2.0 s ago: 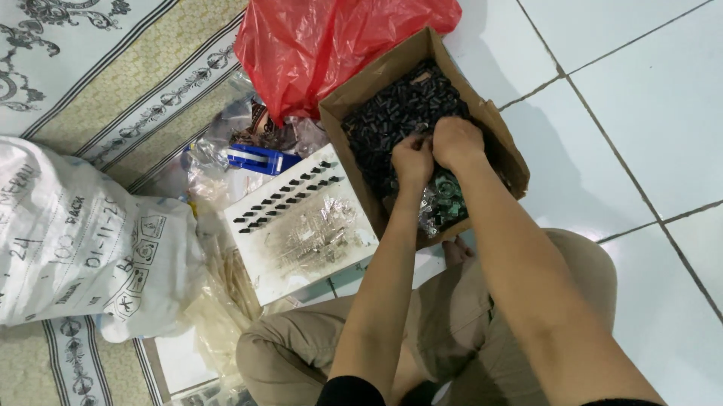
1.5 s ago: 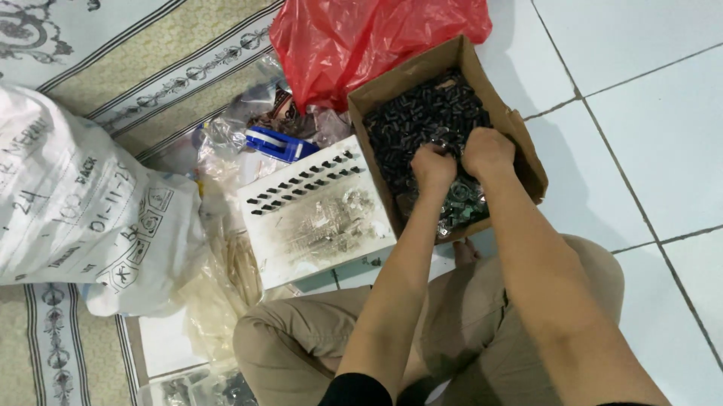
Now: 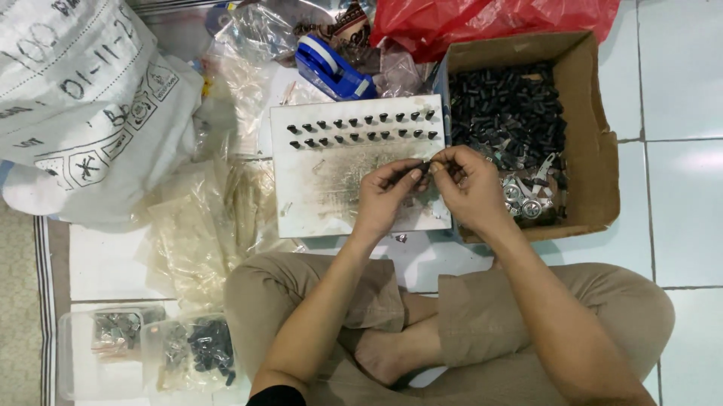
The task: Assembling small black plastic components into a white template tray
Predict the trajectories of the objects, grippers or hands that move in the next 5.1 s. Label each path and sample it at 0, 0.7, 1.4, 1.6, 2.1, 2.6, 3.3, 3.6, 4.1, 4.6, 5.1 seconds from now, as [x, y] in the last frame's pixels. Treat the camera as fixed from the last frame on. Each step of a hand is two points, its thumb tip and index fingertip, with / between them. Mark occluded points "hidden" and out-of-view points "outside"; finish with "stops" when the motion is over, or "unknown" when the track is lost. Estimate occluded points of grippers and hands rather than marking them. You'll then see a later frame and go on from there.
small black plastic component: [425, 167] [424, 170] [437, 151] stops
left hand: [419, 173]/[419, 162] [420, 174]/[421, 163] [440, 194]/[423, 153] [438, 192]/[422, 154] [438, 191]/[425, 151] [437, 191]/[421, 153] [472, 197]/[478, 180] [507, 171]/[500, 159] [500, 137]/[499, 129] [505, 138]/[499, 134] [496, 144]/[504, 129]
right hand: [435, 168]/[433, 164] [433, 176]/[428, 174] [442, 155]/[443, 146] [436, 154]/[438, 146] [434, 157]/[435, 143] [435, 157]/[435, 143] [487, 144]/[490, 129] [540, 149]/[537, 142] [526, 136]/[519, 125] [525, 136]/[520, 126] [529, 144]/[518, 140]

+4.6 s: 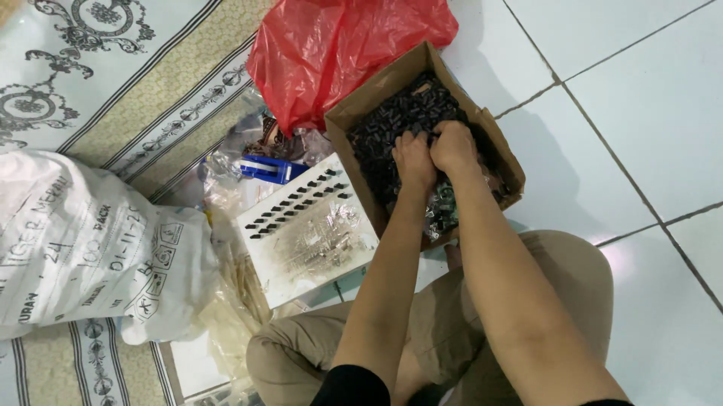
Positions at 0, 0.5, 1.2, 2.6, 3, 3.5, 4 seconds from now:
small black plastic component: hidden hidden [402, 160] [341, 216] [338, 219] stops
left hand: [430, 144]/[426, 142] [425, 153]/[426, 138] [389, 171]/[391, 161] [313, 230]/[314, 221] [307, 234]/[306, 226] [303, 236]/[302, 228] [296, 234]/[296, 227]
right hand: [439, 137]/[436, 129] [446, 142]/[440, 141] [428, 103]/[430, 106] [318, 224]/[317, 223] [320, 228]/[318, 226] [320, 229]/[318, 227] [316, 232]/[314, 230]

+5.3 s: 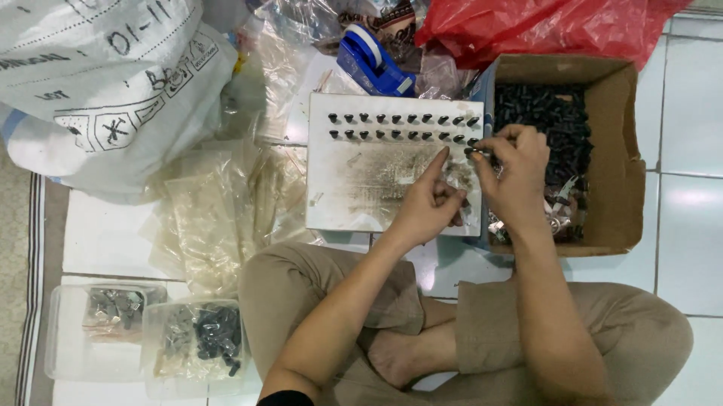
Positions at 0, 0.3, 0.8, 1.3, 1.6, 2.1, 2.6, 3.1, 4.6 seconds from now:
left hand: [459, 195]/[447, 152] [462, 196]/[449, 153] [462, 197]/[450, 155] [456, 187]/[453, 175] [495, 216]/[484, 222] [529, 183]/[534, 171] [528, 171]/[529, 166] [518, 171]/[521, 163] [435, 186]/[437, 178]
right hand: [474, 154]/[480, 149] [463, 157]/[468, 152] [462, 156]/[466, 147] [464, 157]/[470, 147] [508, 155]/[518, 139] [559, 176]/[560, 166] [551, 175]/[541, 166] [559, 176]/[546, 176] [520, 166]/[520, 164]

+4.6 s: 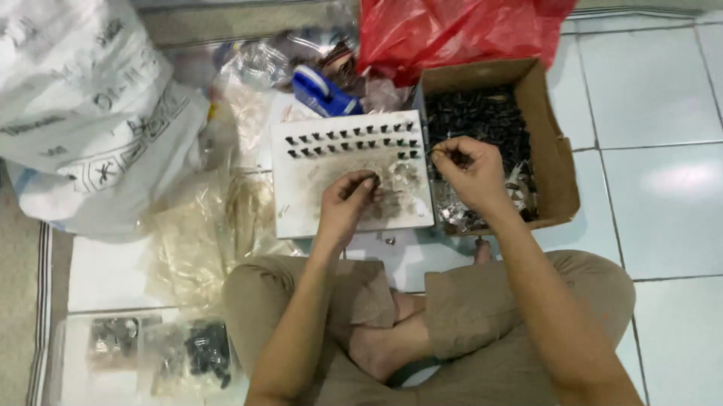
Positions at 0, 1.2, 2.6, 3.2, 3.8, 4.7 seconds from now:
small black plastic component: [374, 179] [381, 178] [386, 159] [397, 161] stops
left hand: [371, 182]/[374, 176] [378, 180]/[378, 171] [397, 194]/[384, 163] [393, 194]/[381, 162] [426, 217]/[435, 207] [475, 156]/[477, 157]
right hand: [436, 154]/[436, 152] [387, 180]/[386, 175] [392, 161]/[396, 157] [398, 158]/[395, 150] [459, 177]/[465, 163] [503, 174]/[500, 178]

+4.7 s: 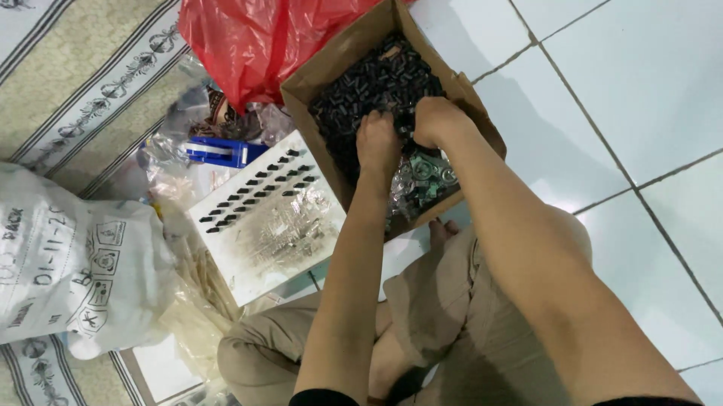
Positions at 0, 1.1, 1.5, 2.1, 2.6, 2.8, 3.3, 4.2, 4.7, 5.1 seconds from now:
small black plastic component: hidden hidden hidden [282, 222] [282, 212] [285, 210] [289, 209] [289, 210] [275, 194] [282, 193]
left hand: [385, 128]/[389, 126] [392, 132]/[395, 122] [390, 139]/[391, 136] [280, 231]/[281, 221] [280, 219]/[279, 209] [282, 216]/[281, 205] [284, 217]/[279, 206] [286, 220]/[282, 209] [278, 231]/[259, 207] [285, 229]/[271, 202]
right hand: [422, 131]/[425, 134] [404, 119]/[405, 125] [412, 116]/[413, 122] [371, 122]/[372, 121] [298, 207]/[291, 203] [297, 209]/[291, 203] [292, 206]/[288, 201] [289, 213]/[288, 200] [279, 195]/[273, 190] [288, 196]/[280, 191]

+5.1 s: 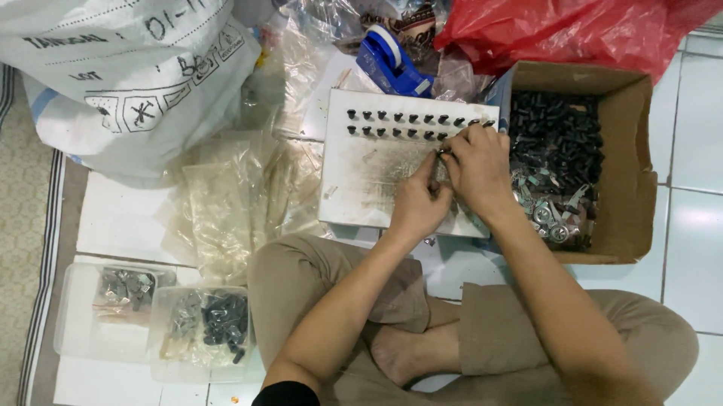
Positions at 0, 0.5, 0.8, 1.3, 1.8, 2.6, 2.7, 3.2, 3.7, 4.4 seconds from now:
left hand: [448, 188]/[440, 153] [450, 188]/[437, 153] [457, 191]/[449, 167] [526, 226]/[531, 218] [523, 166]/[526, 165] [539, 160]/[533, 165] [533, 163]/[527, 168] [521, 169]/[526, 160] [529, 157]/[528, 154] [525, 166]/[525, 166]
right hand: [444, 158]/[447, 149] [444, 162]/[448, 144] [479, 165]/[481, 146] [560, 182]/[562, 174] [542, 179]/[538, 170] [556, 175]/[544, 171] [555, 176]/[541, 174] [555, 172]/[545, 167] [559, 168]/[549, 167] [537, 159]/[535, 156]

